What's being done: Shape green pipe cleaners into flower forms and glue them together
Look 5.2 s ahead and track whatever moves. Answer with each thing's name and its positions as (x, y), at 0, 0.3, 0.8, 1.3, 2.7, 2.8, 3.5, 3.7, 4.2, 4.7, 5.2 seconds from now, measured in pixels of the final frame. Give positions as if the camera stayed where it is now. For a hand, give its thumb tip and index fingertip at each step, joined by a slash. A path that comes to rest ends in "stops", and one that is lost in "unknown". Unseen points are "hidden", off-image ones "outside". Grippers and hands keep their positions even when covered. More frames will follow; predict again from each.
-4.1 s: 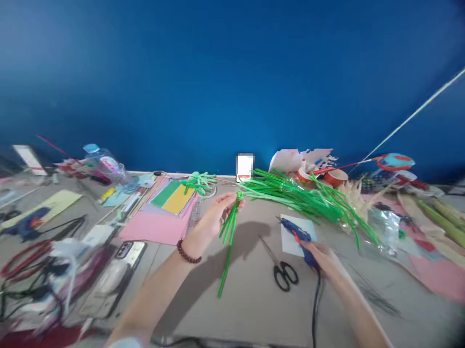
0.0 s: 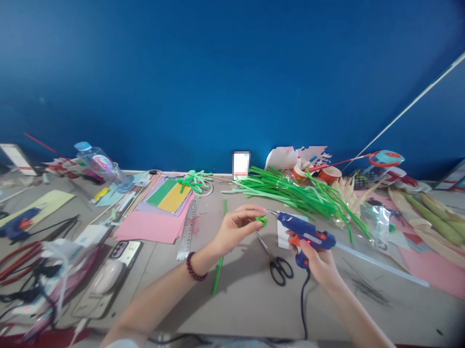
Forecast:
blue hot glue gun: (307, 234) (306, 235) (306, 235) (304, 239) (354, 231) (354, 231) (337, 229) (319, 231) (309, 229) (314, 230) (326, 226)
knotted green pipe cleaner flower: (260, 222) (260, 222) (260, 222) (259, 225) (286, 237) (285, 237) (283, 249) (284, 250) (284, 253) (264, 243) (241, 226)
left hand: (262, 225)/(265, 218) (263, 225)/(265, 217) (261, 225)/(265, 218) (263, 224)/(265, 219) (294, 246)/(298, 245) (291, 245)/(294, 243) (289, 260)/(292, 258) (290, 261)/(291, 258) (287, 262)/(290, 259) (268, 247)/(270, 242) (253, 217)/(251, 213)
right hand: (297, 239)/(288, 238) (297, 240)/(288, 239) (297, 239)/(288, 238) (294, 242)/(291, 242) (345, 229)/(332, 228) (345, 229)/(332, 228) (333, 228)/(320, 230) (317, 229)/(306, 232) (305, 229)/(297, 231) (310, 229)/(301, 228) (321, 228)/(311, 227)

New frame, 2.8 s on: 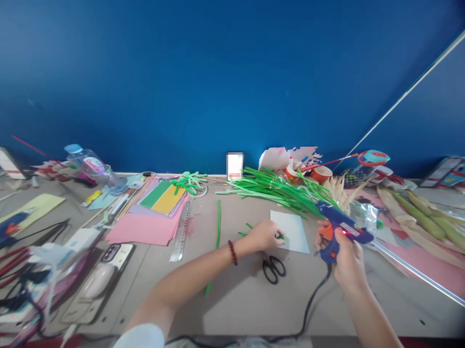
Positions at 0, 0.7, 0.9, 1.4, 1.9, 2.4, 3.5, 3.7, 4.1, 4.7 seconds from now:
blue hot glue gun: (341, 228) (326, 227) (309, 229) (301, 228) (306, 228) (315, 224) (294, 215) (294, 215) (295, 215) (268, 201)
knotted green pipe cleaner flower: (278, 236) (276, 248) (276, 249) (277, 252) (256, 242) (233, 226) (230, 218) (230, 218) (231, 215) (241, 220)
left hand: (283, 243)/(287, 242) (282, 259)/(285, 256) (282, 260)/(284, 256) (279, 260)/(282, 257) (260, 246)/(262, 241) (244, 217)/(243, 213) (234, 201)/(230, 201) (234, 203)/(231, 198) (237, 204)/(235, 197) (245, 212)/(243, 205)
right hand: (333, 226)/(321, 226) (322, 226)/(310, 228) (307, 228)/(298, 230) (296, 228)/(289, 230) (302, 228)/(293, 227) (311, 226)/(302, 226) (290, 216)/(282, 214) (291, 216)/(281, 213) (291, 217)/(282, 221) (252, 207)/(257, 204)

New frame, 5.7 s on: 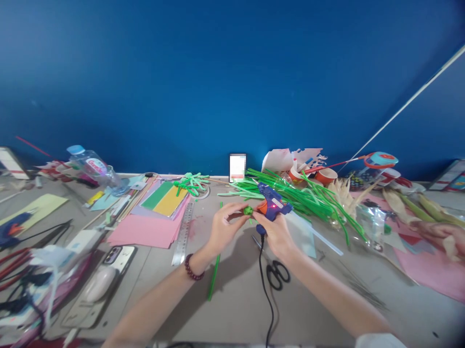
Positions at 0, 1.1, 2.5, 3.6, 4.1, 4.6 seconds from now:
knotted green pipe cleaner flower: (248, 212) (253, 226) (255, 228) (239, 221) stops
left hand: (249, 218)/(249, 207) (245, 213)/(244, 211) (249, 218)/(249, 212) (228, 209)/(232, 202) stops
right hand: (253, 212)/(258, 209) (252, 213)/(257, 211) (251, 213)/(256, 210) (264, 218)/(262, 226) (262, 221)/(264, 229) (262, 222)/(266, 232)

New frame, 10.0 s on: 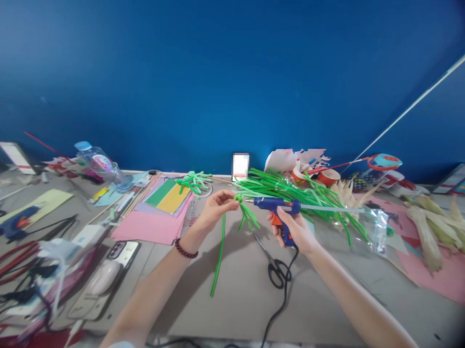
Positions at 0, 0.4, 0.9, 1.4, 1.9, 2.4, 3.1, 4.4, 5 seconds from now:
blue hot glue gun: (281, 209) (284, 208) (287, 208) (290, 210) (286, 216) (303, 205) (303, 230) stops
knotted green pipe cleaner flower: (244, 211) (240, 202) (247, 208) (248, 210) (242, 203) (248, 221) (247, 223) (228, 205) (228, 210)
single green pipe cleaner: (222, 249) (222, 249) (222, 249) (222, 249) (222, 249) (222, 249) (222, 249) (250, 229) (250, 195)
left hand: (240, 204)/(235, 198) (242, 206)/(241, 200) (242, 205)/(239, 198) (242, 206)/(240, 198) (242, 207)/(241, 200) (238, 203)/(237, 201) (235, 205)/(234, 199) (216, 191)/(216, 186) (227, 196)/(225, 191)
right hand: (277, 207)/(270, 219) (277, 207)/(270, 219) (280, 206)/(273, 218) (276, 211)/(273, 222) (273, 222)/(283, 237) (303, 199)/(288, 214) (301, 224)/(305, 245) (224, 199)/(224, 200) (244, 194)/(241, 195)

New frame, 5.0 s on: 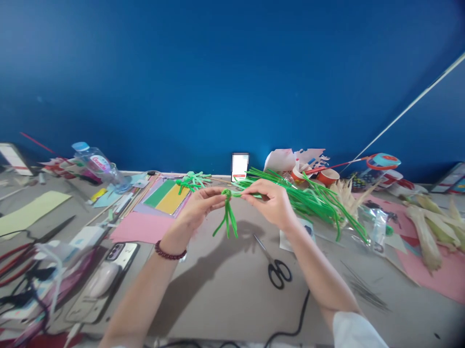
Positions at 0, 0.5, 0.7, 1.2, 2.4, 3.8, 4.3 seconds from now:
knotted green pipe cleaner flower: (228, 211) (230, 212) (228, 213) (228, 215) (232, 219) (229, 220) (234, 217)
left hand: (227, 197)/(225, 191) (232, 203)/(230, 196) (233, 203)/(231, 196) (233, 203)/(231, 197) (233, 202)/(233, 199) (233, 201)/(235, 198) (232, 201)/(234, 195)
right hand: (244, 195)/(241, 196) (243, 197)/(241, 198) (245, 197)/(242, 199) (242, 198)/(240, 199) (238, 207)/(234, 195) (242, 204)/(235, 195) (242, 202)/(235, 196)

